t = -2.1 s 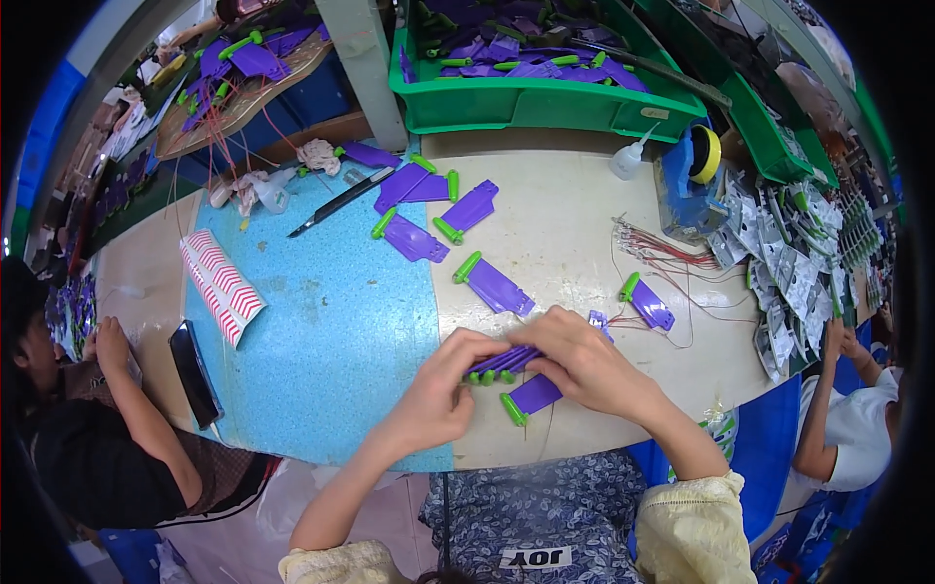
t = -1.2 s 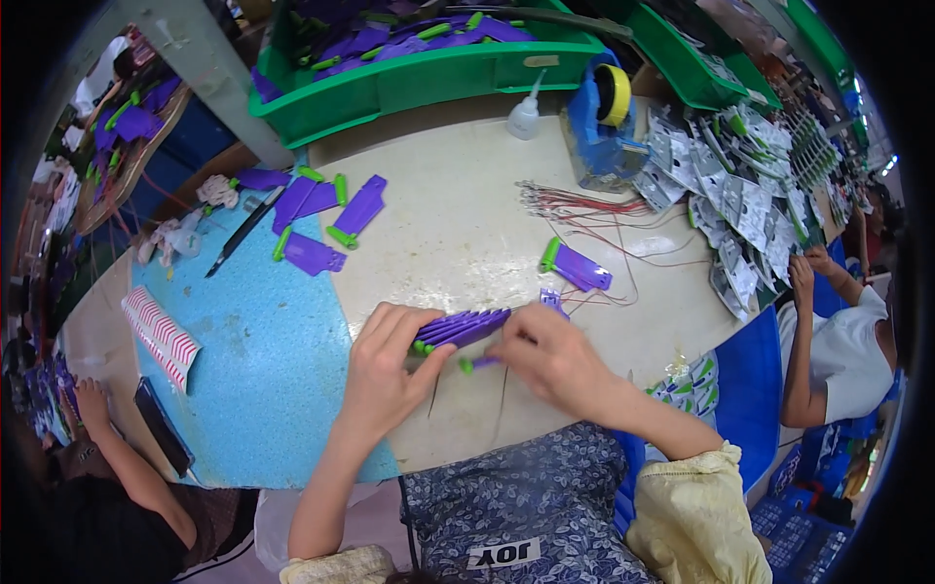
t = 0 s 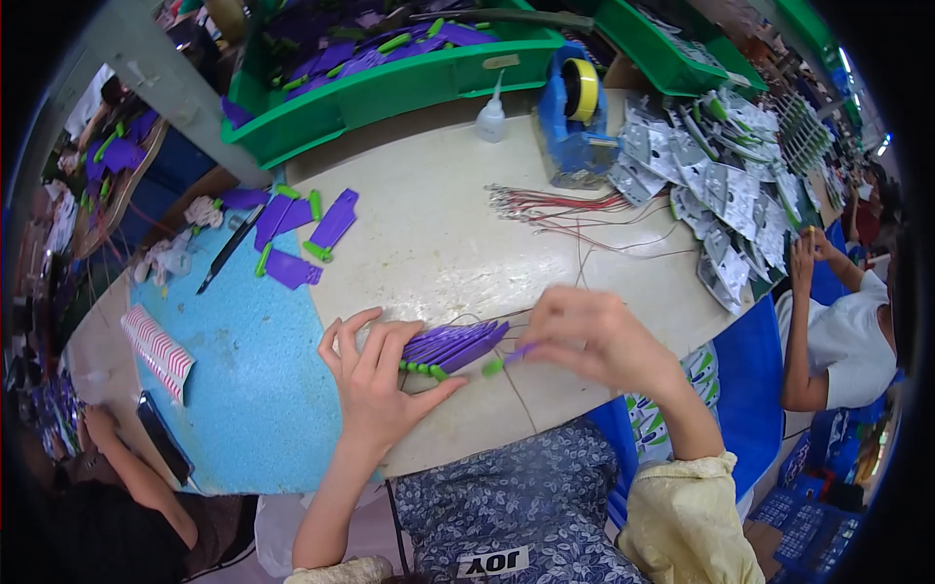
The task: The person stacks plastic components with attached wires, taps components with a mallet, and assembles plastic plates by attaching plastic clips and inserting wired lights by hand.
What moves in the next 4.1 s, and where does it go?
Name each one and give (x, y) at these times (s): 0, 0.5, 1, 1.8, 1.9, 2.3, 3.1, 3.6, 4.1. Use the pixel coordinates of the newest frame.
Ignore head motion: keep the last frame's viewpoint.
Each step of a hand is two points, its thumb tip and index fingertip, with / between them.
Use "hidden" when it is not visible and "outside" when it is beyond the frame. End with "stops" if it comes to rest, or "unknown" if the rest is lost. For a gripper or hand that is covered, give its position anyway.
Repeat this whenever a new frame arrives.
mallet with yellow head and green grip: (504, 13) (504, 13) (504, 13) (504, 13) (504, 13) (504, 13) (495, 39) (562, 294) (551, 260)
stack of wired purple plates with green tips: (450, 349) (424, 358) (410, 359) (415, 366) (388, 357) (305, 353) (474, 389) (474, 389) (434, 393)
wired purple plate with green tip: hidden hidden hidden hidden hidden (424, 363) (456, 313) (467, 313) (462, 320)
left hand: (448, 372)/(418, 330) (434, 384)/(409, 330) (389, 361)/(400, 286) (486, 386)/(458, 333) (465, 376)/(429, 325) (348, 321)/(331, 317) (470, 400)/(488, 356) (478, 406)/(492, 365) (481, 403)/(445, 356)
right hand: (535, 346)/(532, 326) (475, 367)/(424, 325) (465, 408)/(434, 329) (457, 397)/(452, 337) (457, 387)/(453, 337) (466, 370)/(465, 346) (505, 74)/(530, 95) (544, 307)/(568, 305) (538, 273)/(553, 249)

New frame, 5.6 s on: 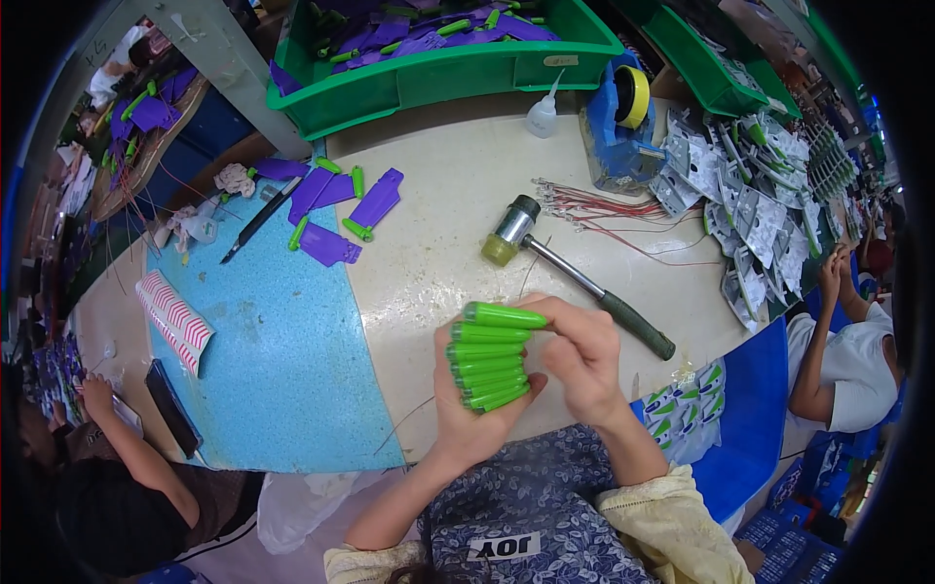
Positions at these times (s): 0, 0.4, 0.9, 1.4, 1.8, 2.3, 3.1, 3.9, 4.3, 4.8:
mallet with yellow head and green grip: (574, 273) (574, 273) (574, 273) (579, 281) (606, 314) (588, 274) (593, 274) (549, 0) outside outside
stack of wired purple plates with green tips: (489, 359) (506, 363) (446, 343) (537, 407) (537, 407) (450, 374) (107, 142) (142, 102) stops
wired purple plate with green tip: hidden hidden (508, 362) (521, 328) (523, 325) (535, 309) hidden hidden hidden hidden
purple plate with green tip: (326, 244) (326, 244) (326, 244) (326, 244) (326, 244) (326, 244) (326, 244) (326, 244) (325, 246) (393, 259)
purple plate with green tip: (375, 203) (375, 203) (375, 203) (375, 203) (375, 203) (375, 203) (375, 203) (375, 203) (377, 205) (452, 229)
left hand: (537, 377)/(483, 314) (537, 389)/(487, 320) (512, 370)/(444, 318) (505, 415)/(525, 373) (507, 410)/(527, 370) (505, 386)/(442, 328) (125, 110)/(123, 121) (137, 125)/(122, 97) (396, 259)/(365, 209) (407, 77)/(363, 50)
right hand: (500, 375)/(504, 317) (486, 424)/(495, 323) (484, 376)/(507, 306) (560, 280)/(576, 276) (567, 309)/(588, 309) (525, 319)/(540, 280) (606, 299)/(609, 278) (552, 6)/outside (534, 1)/outside (451, 32)/(514, 20)

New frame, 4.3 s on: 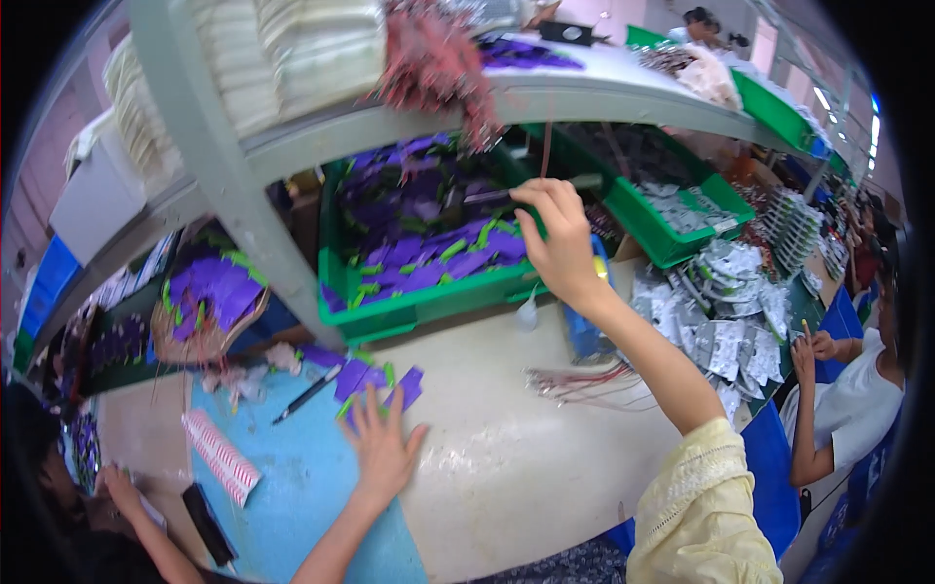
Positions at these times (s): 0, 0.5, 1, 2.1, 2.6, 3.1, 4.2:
purple plate with green tip: (365, 419) (424, 438) (424, 438) hidden hidden hidden hidden
purple plate with green tip: (406, 390) (466, 416) (466, 416) hidden hidden hidden hidden
large bunch of purple plates with green tips: hidden hidden hidden hidden hidden (436, 483) (442, 453)
left hand: (422, 431)/(396, 391) (428, 296)/(394, 270) (447, 279)/(425, 222) (455, 446)/(439, 408) (455, 498)/(447, 470) (454, 475)/(441, 466) (447, 443)/(441, 438)
right hand: (517, 222)/(514, 203) (457, 238)/(506, 214) (427, 249)/(442, 205) (474, 459)/(467, 435) (484, 493)/(486, 463) (539, 482)/(542, 477) (491, 449)/(477, 429)

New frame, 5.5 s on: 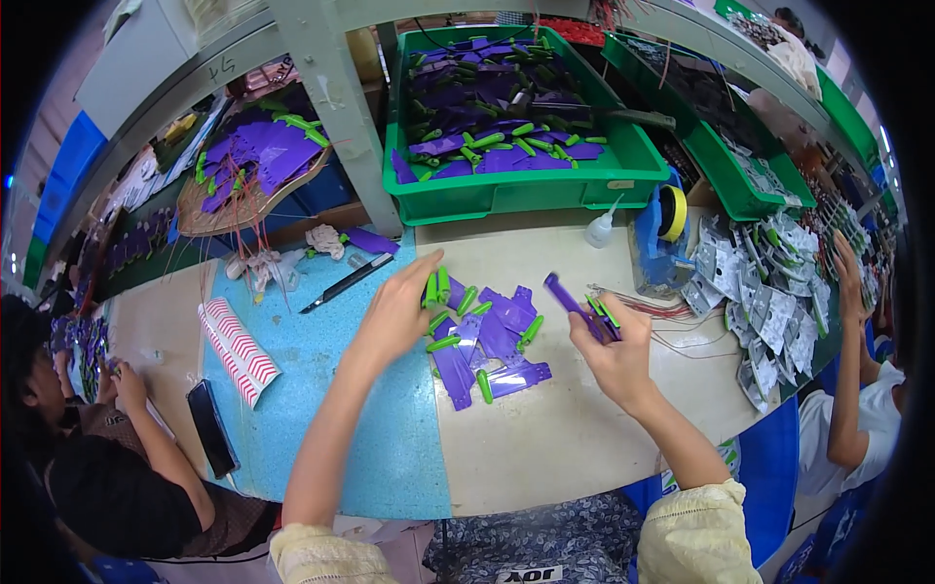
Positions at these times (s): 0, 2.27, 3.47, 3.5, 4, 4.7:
large bunch of purple plates with green tips: (435, 288) (496, 419) (519, 373) (518, 365) (507, 264) (513, 411)
small bunch of purple plates with green clips: (590, 314) (577, 435) (574, 436) (595, 419) (632, 364) (573, 456)
left hand: (451, 298)/(438, 272) (520, 410)/(518, 385) (564, 376)/(553, 376) (550, 360)/(536, 360) (521, 285)/(504, 271) (553, 418)/(547, 401)
right hand: (570, 322)/(583, 311) (551, 453)/(558, 415) (579, 405)/(578, 385) (597, 390)/(599, 370) (593, 364)/(610, 366) (561, 431)/(564, 395)

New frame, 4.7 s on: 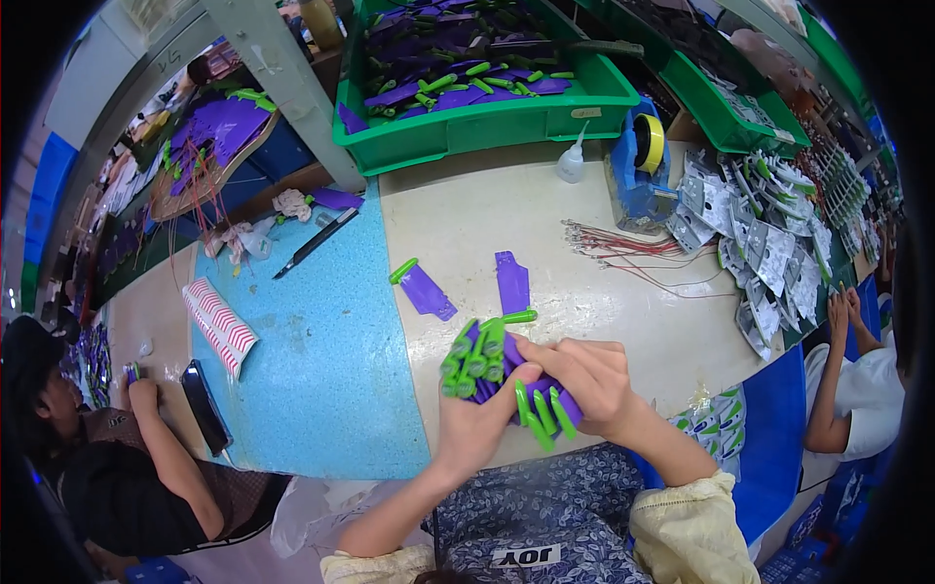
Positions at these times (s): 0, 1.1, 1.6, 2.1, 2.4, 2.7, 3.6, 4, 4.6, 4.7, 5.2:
large bunch of purple plates with green tips: (479, 361) (502, 376) (433, 395) (473, 408) (440, 404) (420, 420) (470, 389) (377, 380) (480, 370) (484, 358) (477, 353)
small bunch of purple plates with green clips: (546, 409) (572, 411) (524, 362) (559, 390) (542, 405) (556, 380) (585, 393) (541, 277) (560, 410) (571, 397) (565, 382)
left hand: (522, 367)/(517, 348) (547, 398)/(529, 342) (469, 392)/(460, 374) (508, 420)/(485, 365) (483, 412)/(470, 361) (466, 430)/(461, 400) (508, 402)/(501, 382) (411, 391)/(380, 358) (505, 380)/(515, 361) (511, 370)/(522, 345) (510, 356)/(516, 321)
right hand: (533, 381)/(530, 341) (557, 393)/(551, 357) (519, 377)/(527, 348) (532, 391)/(540, 357) (507, 436)/(518, 395) (532, 382)/(521, 347) (565, 387)/(555, 358) (526, 292)/(550, 278) (546, 400)/(530, 377) (543, 390)/(531, 359) (517, 396)/(528, 375)

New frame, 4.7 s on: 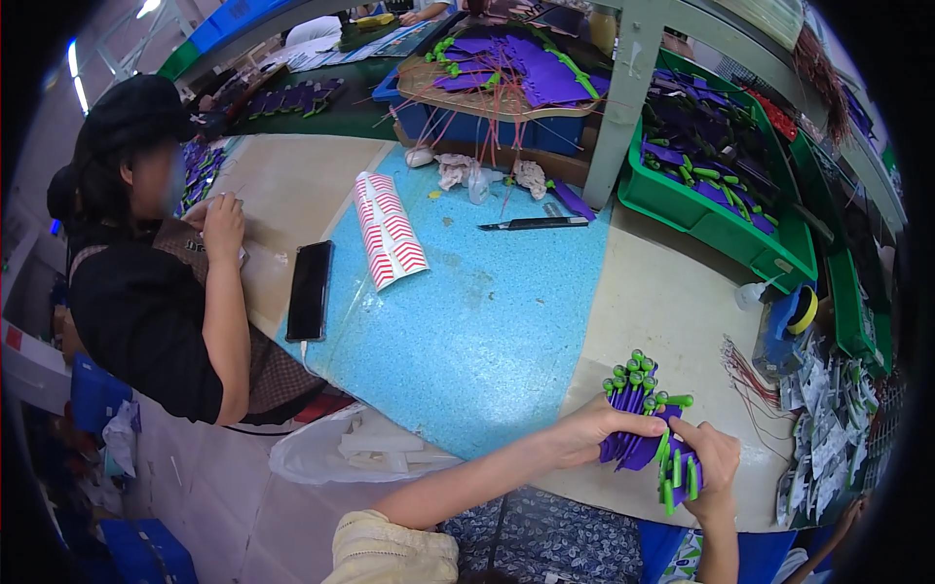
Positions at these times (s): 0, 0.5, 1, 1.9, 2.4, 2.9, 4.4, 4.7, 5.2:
large bunch of purple plates with green tips: (633, 406) (630, 399) (612, 421) (656, 430) stops
small bunch of purple plates with green clips: (678, 470) (676, 457) (728, 466) (751, 448) stops
left hand: (655, 427)/(662, 411) (660, 415)/(664, 390) (643, 450)/(642, 425) (657, 468)/(662, 489) (253, 343)/(226, 334) (545, 348)/(541, 282) (664, 396)/(682, 377) (666, 393)/(690, 353) (669, 398)/(686, 357)
right hand: (664, 454)/(676, 425) (637, 450)/(657, 437) (715, 469)/(724, 447) (682, 413)/(678, 396) (689, 411)/(684, 395) (686, 413)/(686, 398) (702, 395)/(703, 391) (681, 372)/(682, 369) (681, 394)/(678, 381)

